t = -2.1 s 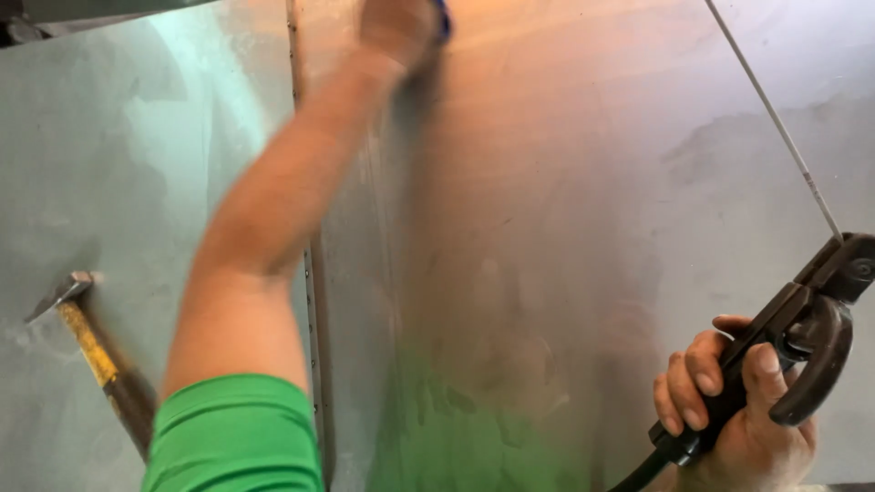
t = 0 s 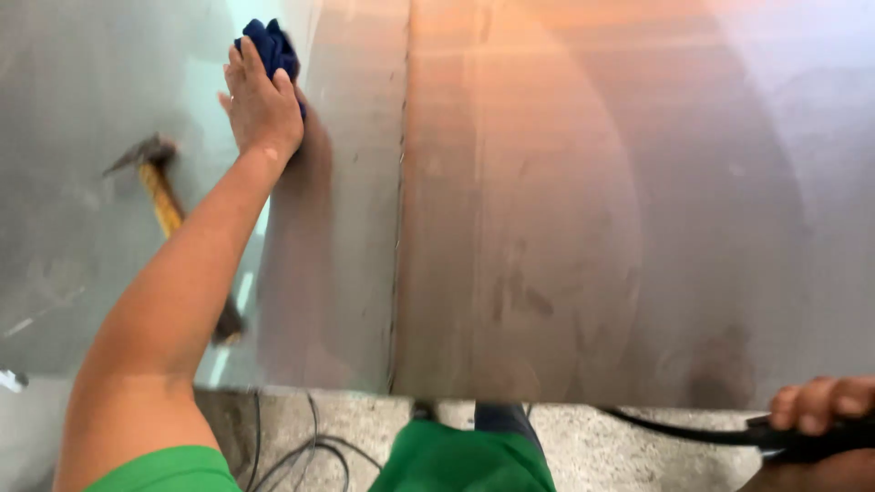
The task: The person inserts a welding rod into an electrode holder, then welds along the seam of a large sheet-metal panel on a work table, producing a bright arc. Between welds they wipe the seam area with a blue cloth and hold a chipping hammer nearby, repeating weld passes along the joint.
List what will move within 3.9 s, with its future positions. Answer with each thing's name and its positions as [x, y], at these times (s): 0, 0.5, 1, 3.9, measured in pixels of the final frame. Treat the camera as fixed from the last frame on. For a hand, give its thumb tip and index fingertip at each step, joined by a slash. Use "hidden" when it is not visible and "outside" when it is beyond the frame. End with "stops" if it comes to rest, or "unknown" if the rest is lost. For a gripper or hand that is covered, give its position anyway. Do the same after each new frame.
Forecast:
blue cloth: [271, 52] hidden hidden [349, 313]
black electrode holder with welding rod: [820, 437] [802, 421] [802, 359] [755, 343]
right hand: outside/[843, 410] [865, 407]/[822, 380] [855, 347]/[821, 337] [853, 326]/[789, 327]

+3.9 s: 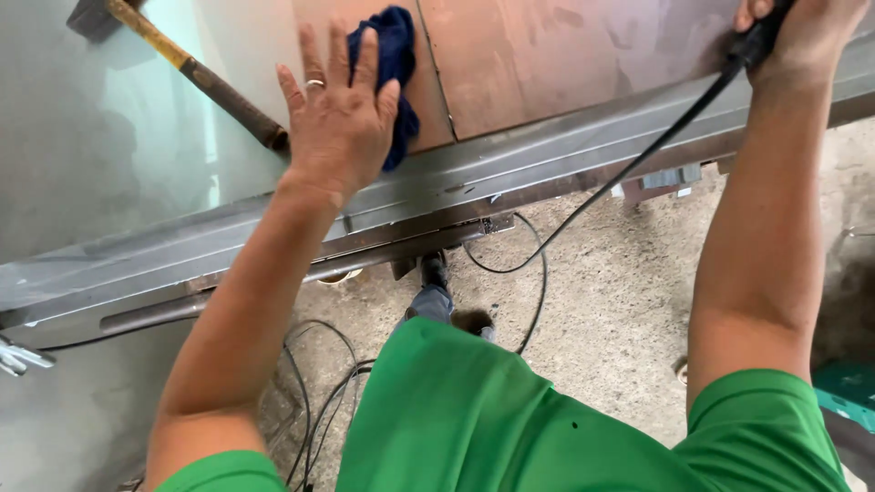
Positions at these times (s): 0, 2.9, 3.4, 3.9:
blue cloth: [387, 75] hidden hidden [484, 45]
black electrode holder with welding rod: [760, 30] outside outside outside
right hand: outside [818, 2]/outside outside outside

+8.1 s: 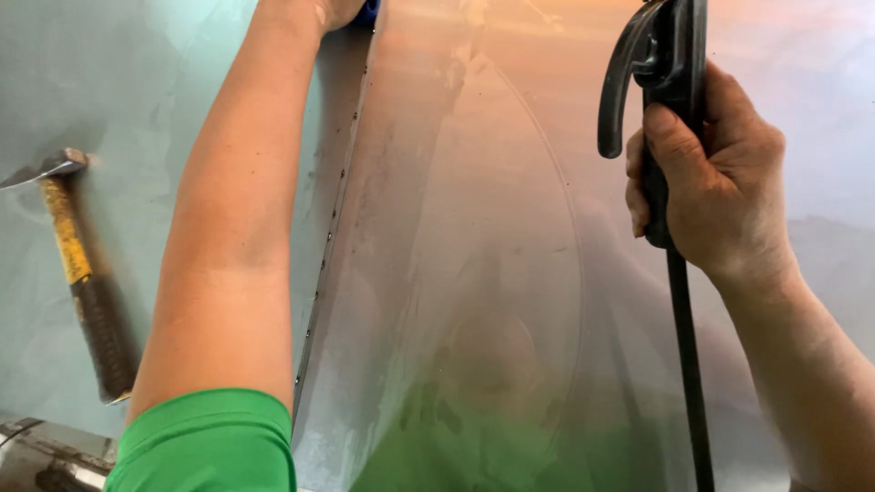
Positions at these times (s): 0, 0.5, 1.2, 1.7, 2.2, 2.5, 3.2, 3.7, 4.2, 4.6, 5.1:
black electrode holder with welding rod: [670, 82] [661, 58] [649, 49] [571, 65] [570, 67] [575, 69] [576, 69] [575, 67] [577, 67] [583, 76] [598, 107]
right hand: [666, 109]/[656, 64] [686, 32]/[669, 46] [660, 67]/outside [574, 113]/[599, 26] [575, 116]/[595, 31] [577, 117]/[595, 35] [579, 116]/[600, 34] [580, 112]/[595, 28] [577, 119]/[594, 33] [585, 119]/[598, 33] [604, 151]/[612, 72]

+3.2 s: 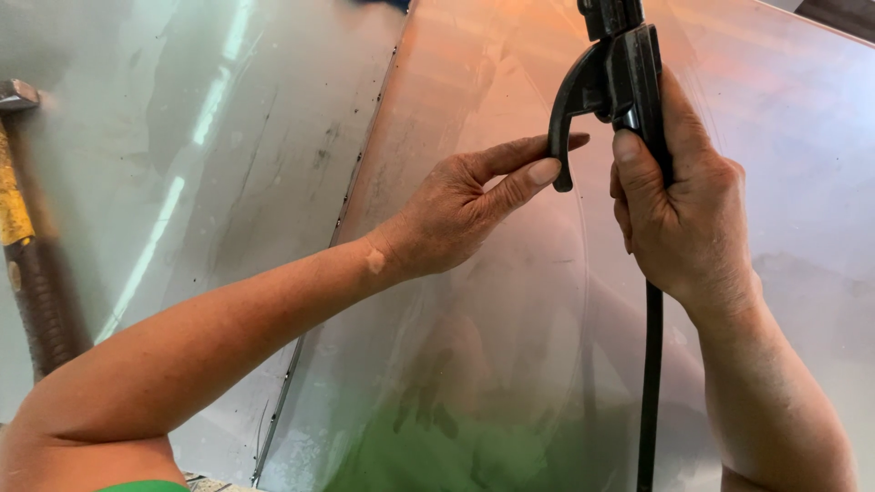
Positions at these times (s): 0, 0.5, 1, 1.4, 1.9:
black electrode holder with welding rod: [626, 87] [626, 86] [628, 86] [637, 96] [643, 128]
left hand: [547, 176]/[582, 145] [546, 175]/[581, 144] [548, 170]/[584, 137] [553, 186]/[589, 155] [565, 215]/[601, 186]
right hand: [624, 135]/[652, 57] [626, 130]/[651, 51] [622, 137]/[648, 56] [633, 138]/[656, 56] [645, 172]/[660, 96]

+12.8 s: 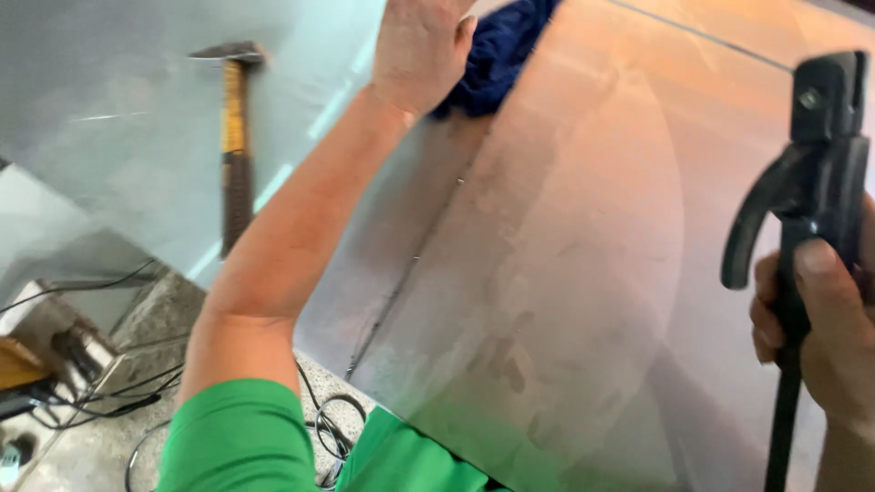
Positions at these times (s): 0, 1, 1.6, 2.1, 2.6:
black electrode holder with welding rod: [813, 198] hidden outside hidden hidden
right hand: [809, 259]/[786, 236] [844, 329]/[851, 349] outside unknown

